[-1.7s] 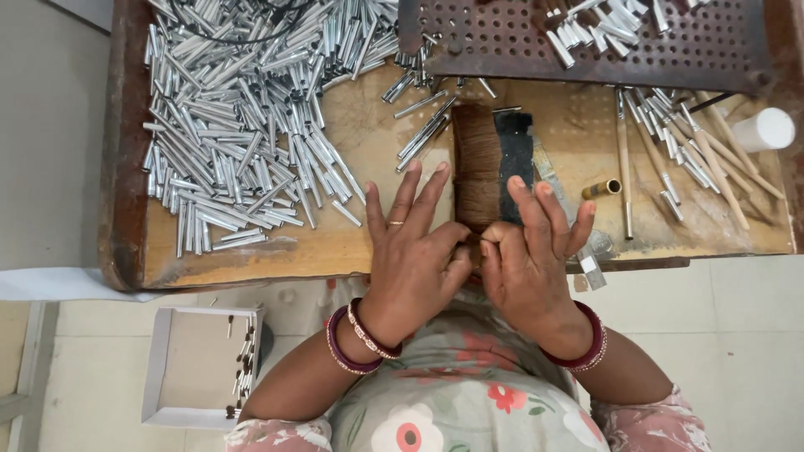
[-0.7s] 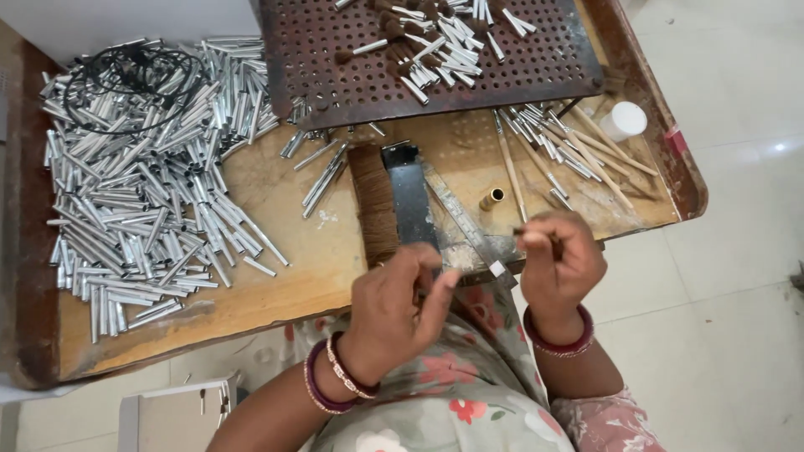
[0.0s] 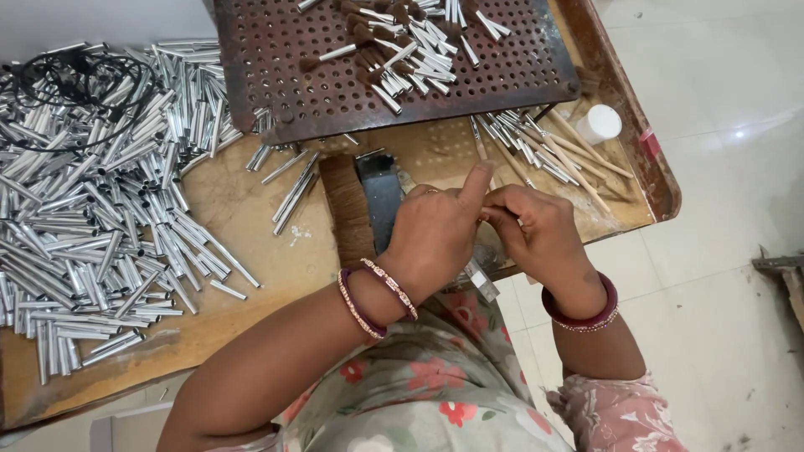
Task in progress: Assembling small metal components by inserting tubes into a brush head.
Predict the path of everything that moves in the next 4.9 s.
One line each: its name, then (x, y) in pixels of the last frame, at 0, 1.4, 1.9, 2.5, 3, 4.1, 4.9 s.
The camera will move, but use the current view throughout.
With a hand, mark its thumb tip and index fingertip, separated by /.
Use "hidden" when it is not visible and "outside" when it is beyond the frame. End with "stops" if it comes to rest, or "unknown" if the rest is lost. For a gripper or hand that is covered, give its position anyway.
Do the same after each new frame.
small brown bristle tuft: (485, 210) (478, 210) (475, 212) (471, 216) (486, 267) (489, 274) (456, 280)
left hand: (469, 218)/(483, 166) (281, 293)/(269, 229) (300, 274)/(305, 284) (347, 289)/(329, 278) (447, 282)/(439, 245) (299, 195)/(293, 187) (379, 301)/(391, 266)
right hand: (489, 208)/(489, 203) (461, 218)/(476, 203) (456, 221)/(473, 207) (468, 214)/(478, 211) (518, 266)/(508, 254) (500, 276)/(501, 262) (480, 279)/(477, 269)

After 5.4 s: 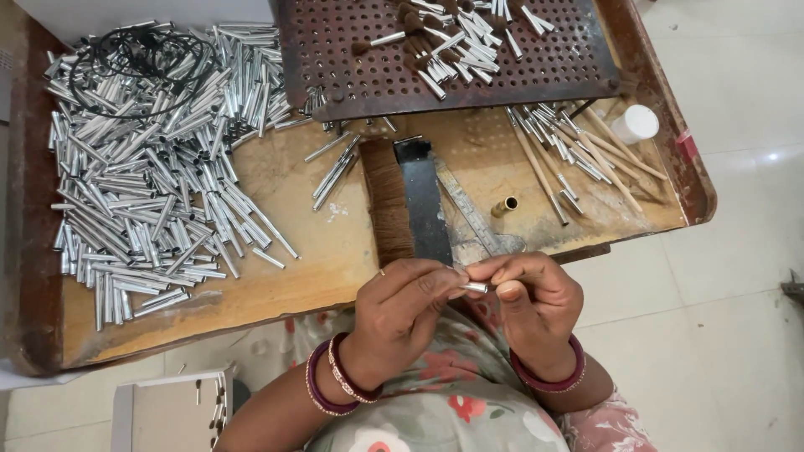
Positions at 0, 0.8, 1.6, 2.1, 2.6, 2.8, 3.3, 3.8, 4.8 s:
wooden stick with metal tip: (538, 169) (538, 169) (538, 169) (528, 153) (465, 267) (462, 266) (523, 185) stops
small brown bristle tuft: (494, 288) (487, 287) hidden hidden hidden (372, 229) (440, 281) (451, 284) (470, 288)
silver metal ferrule: (474, 288) (465, 287) (465, 297) (406, 246) (389, 232) (395, 238) (456, 288) (470, 308) (474, 302)
left hand: (435, 291)/(454, 274) (440, 288)/(443, 279) (458, 305)/(456, 293) (415, 257)/(413, 248) (389, 239)/(391, 229) (401, 247)/(400, 244) (462, 296)/(455, 285) (442, 294)/(449, 292) (470, 310)/(464, 306)
right hand: (511, 285)/(502, 277) (487, 351)/(496, 257) (487, 312)/(485, 276) (540, 165)/(551, 164) (494, 274)/(502, 265) (488, 274)/(494, 264) (491, 293)/(494, 260) (473, 320)/(476, 296) (467, 337)/(472, 327)

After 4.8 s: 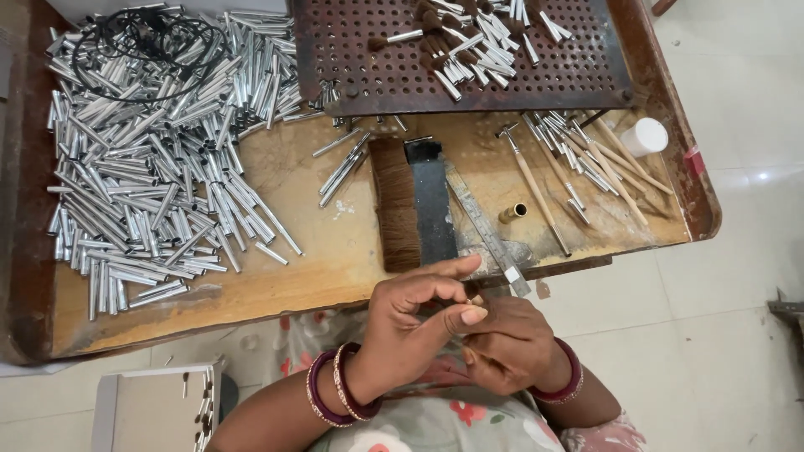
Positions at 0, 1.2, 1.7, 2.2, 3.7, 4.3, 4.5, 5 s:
small brown bristle tuft: (474, 291) (518, 295) hidden hidden hidden hidden hidden hidden
silver metal ferrule: (477, 305) (529, 307) hidden hidden hidden hidden hidden hidden
small brown bristle tuft: hidden hidden hidden hidden (440, 261) (471, 284) (537, 247) (538, 218)
left hand: (475, 314)/(468, 309) (496, 352)/(487, 319) (396, 276)/(392, 159) (378, 271)/(366, 189) (404, 279)/(400, 265) (471, 296)/(471, 300) (411, 242)/(415, 254) (512, 227)/(542, 161)
right hand: (468, 340)/(474, 330) (544, 317)/(541, 308) (521, 119)/(537, 93) (468, 277)/(470, 227) (447, 262)/(453, 259) (466, 310)/(474, 289) (560, 254)/(556, 247) (543, 208)/(543, 206)

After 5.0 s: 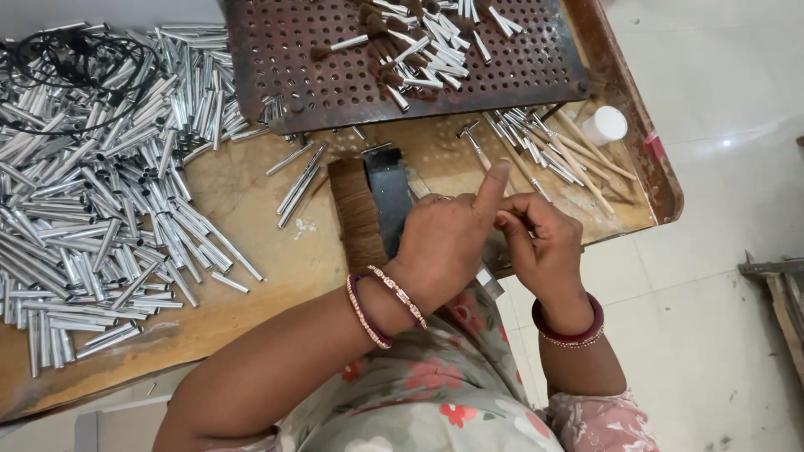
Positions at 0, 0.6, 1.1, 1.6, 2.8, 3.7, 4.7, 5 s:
small brown bristle tuft: (499, 220) (492, 212) (484, 219) (478, 216) (489, 265) (463, 287) (466, 293) (456, 285)
left hand: (474, 229)/(498, 161) (467, 243)/(469, 157) (303, 272)/(306, 274) (296, 266)/(292, 257) (464, 283)/(460, 249) (420, 281)/(415, 272) (451, 319)/(456, 305) (439, 330)/(444, 317)
right hand: (504, 208)/(503, 206) (475, 256)/(505, 192) (464, 218)/(481, 206) (457, 220)/(474, 205) (523, 263)/(508, 255) (467, 282)/(475, 279) (490, 295)/(487, 280) (476, 290)/(474, 278)

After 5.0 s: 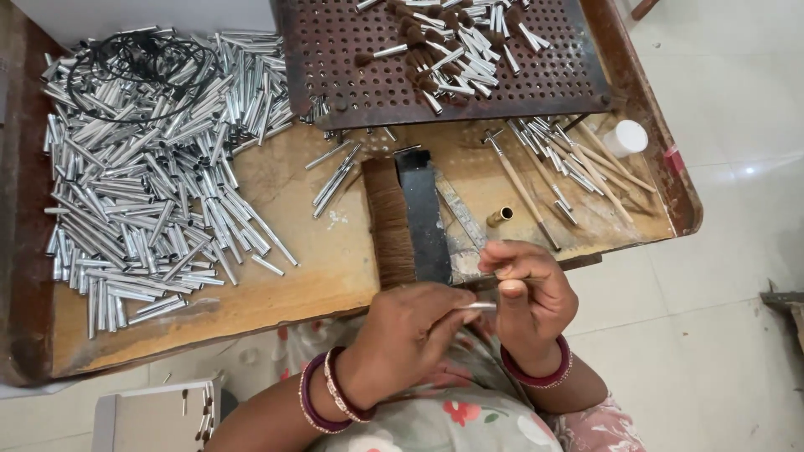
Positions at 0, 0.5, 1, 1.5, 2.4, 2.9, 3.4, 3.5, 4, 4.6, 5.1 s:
wooden stick with metal tip: (524, 193) (524, 193) (524, 193) (524, 193) (524, 193) (524, 193) (477, 285) (476, 278) (525, 201) (551, 186) (551, 186)
small brown bristle tuft: (487, 279) (490, 294) (483, 300) (481, 299) hidden hidden hidden hidden (396, 255) (422, 280) (443, 301)
silver metal ferrule: (479, 306) (469, 295) (464, 300) (460, 298) (498, 283) (412, 256) (391, 243) (396, 244) (414, 260) (471, 307) (465, 320)
silver metal tube: hidden hidden hidden hidden (407, 249) (283, 194) stops
left hand: (468, 322)/(474, 310) (451, 296)/(451, 283) (441, 299)/(446, 285) (434, 298)/(443, 289) (388, 263)/(402, 246) (419, 269)/(416, 256) (394, 251)/(394, 238) (398, 252)/(398, 239) (424, 269)/(417, 260) (450, 301)/(453, 290) (439, 294)/(445, 303)
right hand: (507, 284)/(504, 274) (508, 291)/(499, 284) (478, 312)/(489, 294) (493, 311)/(503, 283) (521, 289)/(520, 275) (531, 180)/(552, 164) (493, 287)/(510, 276) (494, 284)/(508, 272) (538, 226)/(543, 214) (475, 318)/(478, 295) (473, 331)/(480, 312)

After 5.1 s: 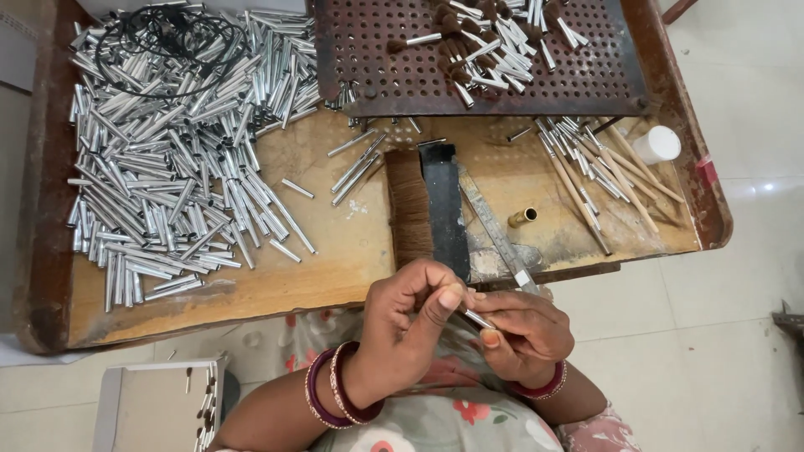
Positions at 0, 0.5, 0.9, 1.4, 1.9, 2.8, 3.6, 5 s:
small brown bristle tuft: (457, 300) (479, 295) (535, 285) (524, 309) (504, 309) (479, 179) hidden hidden
silver metal ferrule: (479, 320) (485, 314) (546, 300) (535, 323) (506, 325) (495, 192) hidden hidden
left hand: (454, 292)/(459, 302) (485, 320)/(486, 311) (506, 364)/(500, 332) (495, 358)/(487, 325) (505, 331)/(501, 328) (419, 277)/(389, 212) (424, 296)/(396, 215) (456, 305)/(445, 300)
right hand: (486, 332)/(493, 314) (490, 336)/(502, 318) (552, 306)/(556, 300) (545, 333)/(543, 323) (493, 352)/(505, 351) (513, 200)/(522, 196) (461, 292)/(466, 266) (481, 301)/(491, 292)

